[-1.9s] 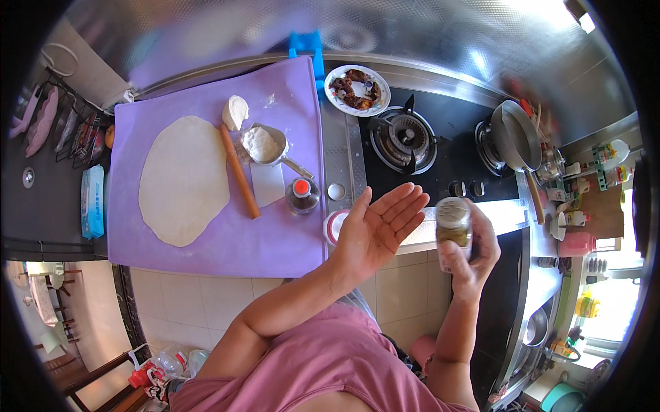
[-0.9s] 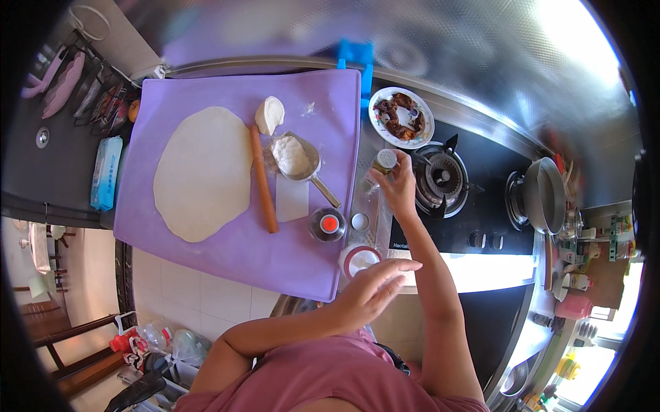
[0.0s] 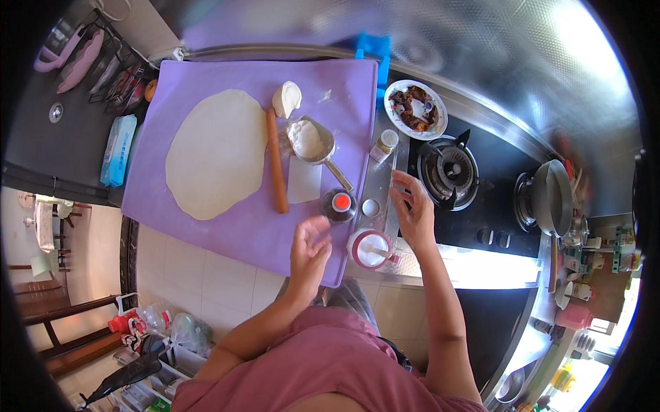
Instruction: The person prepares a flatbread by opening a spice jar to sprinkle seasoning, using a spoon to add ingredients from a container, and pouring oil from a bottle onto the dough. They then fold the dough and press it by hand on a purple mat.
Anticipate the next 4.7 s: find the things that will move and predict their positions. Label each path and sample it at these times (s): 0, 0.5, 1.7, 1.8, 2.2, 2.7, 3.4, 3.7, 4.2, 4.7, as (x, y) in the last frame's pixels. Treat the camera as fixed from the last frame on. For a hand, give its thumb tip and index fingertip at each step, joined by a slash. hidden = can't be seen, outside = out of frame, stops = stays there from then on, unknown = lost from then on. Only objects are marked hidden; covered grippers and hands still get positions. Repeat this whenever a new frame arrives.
oil bottle: (339, 205) (338, 210) (292, 239) (284, 237) (270, 233) (282, 257) (283, 266) (285, 267) (222, 249) (139, 207)
red bottle cap: (341, 203) (342, 204) (328, 219) (332, 220) (321, 228) stops
small plastic spoon: (376, 250) (376, 250) hidden hidden hidden (375, 246) (373, 248) (382, 247) (294, 196) (188, 133)
left hand: (333, 245)/(325, 219) (353, 221)/(330, 189) (312, 249)/(287, 215) (306, 248)/(280, 215) (294, 244)/(266, 210) (303, 264)/(276, 231) (300, 270)/(272, 240) (302, 270)/(274, 239) (254, 255)/(220, 226) (170, 218)/(149, 196)
right hand: (393, 190)/(396, 173) (379, 226)/(385, 216) (329, 229)/(330, 217) (336, 225)/(334, 217) (351, 234)/(352, 229) (381, 249)/(385, 246) (389, 249)/(391, 245) (403, 250)/(405, 246) (326, 199)/(329, 196) (209, 131)/(215, 129)

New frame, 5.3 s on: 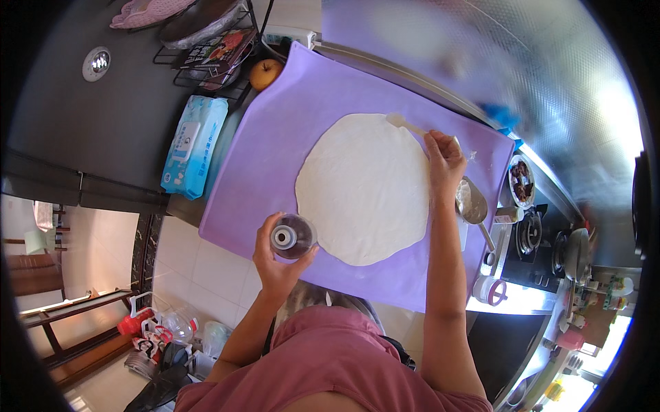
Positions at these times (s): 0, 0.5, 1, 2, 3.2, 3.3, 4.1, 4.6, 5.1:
oil bottle: (292, 236) (303, 228) (305, 230) (290, 238) (286, 250) (284, 248) (287, 246) (316, 245) (389, 252)
small plastic spoon: (405, 125) (422, 158) (452, 198) (436, 237) (405, 118) (389, 135) (396, 167) (432, 205) (502, 276)
left hand: (314, 248)/(280, 216) (324, 242)/(290, 208) (327, 243)/(292, 208) (314, 250)/(276, 216) (312, 261)/(270, 228) (310, 259)/(268, 227) (312, 257)/(272, 222) (338, 259)/(306, 219) (398, 274)/(391, 230)
right hand: (429, 137)/(430, 135) (443, 172)/(444, 171) (467, 214)/(468, 212) (456, 247)/(459, 247) (423, 128)/(424, 127) (410, 140)/(411, 139) (419, 174)/(418, 174) (445, 216)/(444, 216) (502, 292)/(502, 290)

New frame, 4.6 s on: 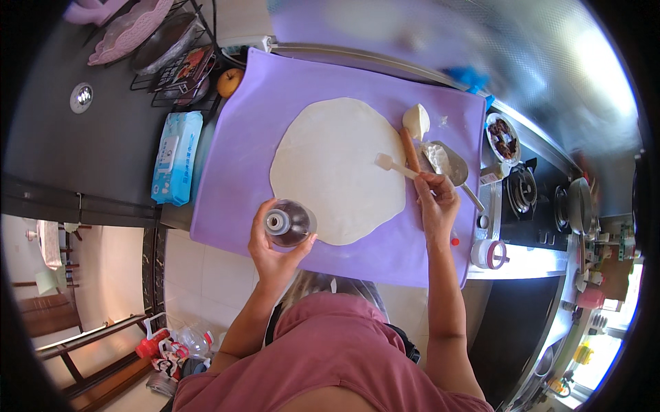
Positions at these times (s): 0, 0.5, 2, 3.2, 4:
oil bottle: (289, 224) (364, 223) (382, 181) (387, 174) (370, 161)
small plastic spoon: (395, 167) (496, 235) (494, 253) stops
left hand: (312, 235)/(275, 200) (378, 245)/(362, 200) (282, 196)/(270, 178) (275, 190)/(270, 177) (282, 194)/(277, 181)
right hand: (417, 179)/(417, 180) (502, 253)/(501, 252) (384, 204)/(394, 166) (399, 195)/(397, 154) (385, 180)/(379, 141)

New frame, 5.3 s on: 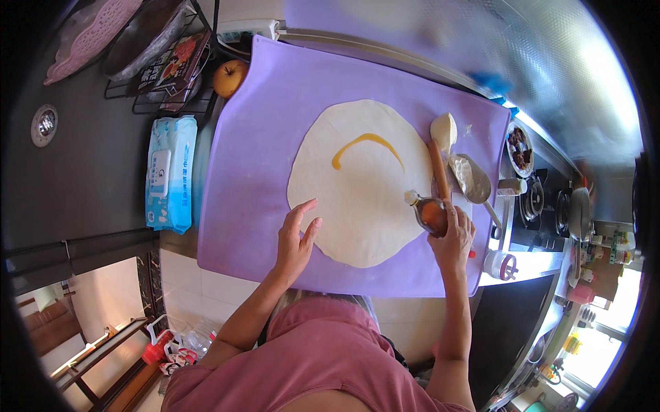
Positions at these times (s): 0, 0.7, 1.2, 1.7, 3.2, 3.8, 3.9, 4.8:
oil bottle: (431, 214) (387, 244) (413, 246) (420, 190) (457, 256) (484, 251) (491, 253) (528, 232)
red bottle cap: (472, 254) (472, 254) (472, 254) (472, 254) hidden (532, 268) (536, 269) (549, 237)
left hand: (317, 219)/(313, 203) (309, 224)/(307, 208) (315, 224)/(314, 209) (298, 220)/(296, 204) (455, 273)/(464, 240) (478, 264)/(494, 236) (484, 265)/(503, 237) (519, 243)/(530, 218)
right hand: (437, 234)/(448, 200) (396, 264)/(404, 230) (420, 265)/(430, 235) (428, 211)/(437, 177) (461, 259)/(466, 243) (518, 270)/(521, 261) (522, 272)/(526, 262) (542, 231)/(544, 239)

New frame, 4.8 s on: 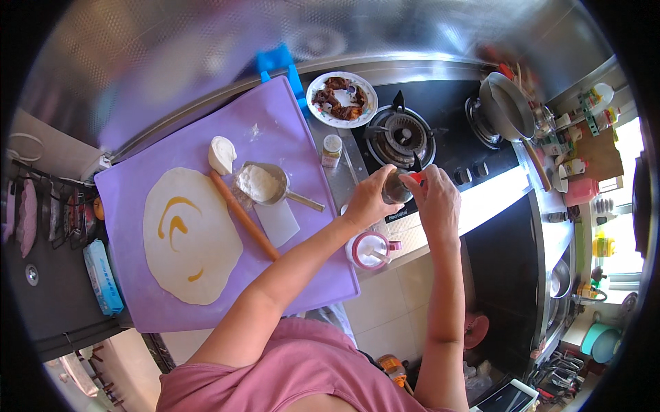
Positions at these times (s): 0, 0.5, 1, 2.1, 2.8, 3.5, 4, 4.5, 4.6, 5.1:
oil bottle: (398, 186) (399, 184) (373, 189) stops
flat round dough sheet: (191, 236) (191, 236) (191, 236) (201, 236) (206, 256) (206, 256) (208, 255) (210, 257) (209, 257) (202, 241)
wooden rolling pin: (243, 216) (243, 216) (243, 216) (243, 216) (243, 216) (244, 200) (268, 216) (256, 230) stops
left hand: (401, 205)/(395, 167) (401, 206)/(392, 164) (333, 216)/(320, 189) (171, 190)/(165, 187) (182, 284)/(183, 275) (191, 264)/(188, 246) (189, 272)/(185, 264) (188, 278)/(183, 275) (188, 276)/(184, 273) (158, 195)/(158, 195)
right hand: (404, 177)/(424, 183) (405, 173)/(421, 177) (376, 171)/(390, 157) (199, 177)/(207, 167) (226, 267)/(220, 259) (257, 214)/(249, 196) (283, 232)/(277, 209) (232, 261)/(226, 256) (228, 258)/(223, 254) (192, 171)/(200, 169)

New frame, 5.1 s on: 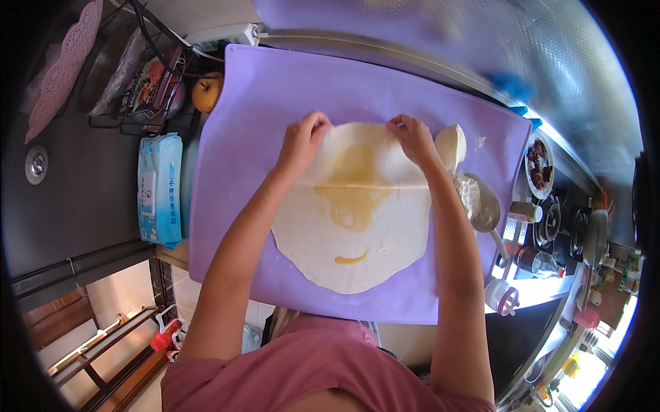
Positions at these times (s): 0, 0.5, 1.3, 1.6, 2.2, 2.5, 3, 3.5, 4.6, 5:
flat round dough sheet: (352, 208) (353, 200) (373, 201) (372, 195) (367, 194) (368, 195) (369, 195) (351, 202) (347, 191) (342, 172)
left hand: (325, 126)/(324, 125) (276, 194)/(265, 182) (378, 180)/(375, 164) (376, 188)/(384, 161) (348, 194)/(361, 178) (369, 184)/(378, 177) (358, 186)/(358, 183) (253, 224)/(251, 219) (332, 260)/(330, 257) (310, 171)/(297, 146)
right hand: (388, 126)/(391, 127) (347, 266)/(349, 262) (386, 273)/(386, 271) (381, 244)/(390, 218) (384, 220)/(391, 207) (387, 218)/(393, 213) (376, 218)/(380, 216) (281, 272)/(273, 258) (413, 244)/(409, 239) (353, 141)/(348, 122)

